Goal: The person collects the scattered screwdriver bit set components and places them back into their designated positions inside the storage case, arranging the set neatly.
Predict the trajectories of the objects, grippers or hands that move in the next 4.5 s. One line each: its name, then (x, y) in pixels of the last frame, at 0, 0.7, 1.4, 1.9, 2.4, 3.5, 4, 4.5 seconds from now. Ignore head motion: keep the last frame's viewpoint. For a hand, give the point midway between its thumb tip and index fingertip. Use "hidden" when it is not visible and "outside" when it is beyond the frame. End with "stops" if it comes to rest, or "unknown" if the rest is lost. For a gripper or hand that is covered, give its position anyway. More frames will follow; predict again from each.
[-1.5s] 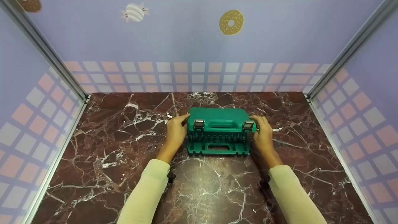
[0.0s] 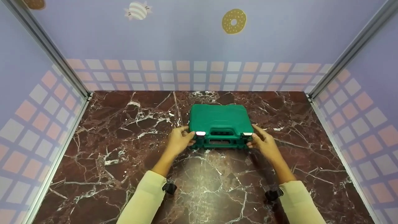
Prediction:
left hand: (190, 127) (194, 135) (193, 138) (193, 136) (197, 135) stops
right hand: (250, 127) (245, 133) (244, 137) (243, 137) (240, 135) stops

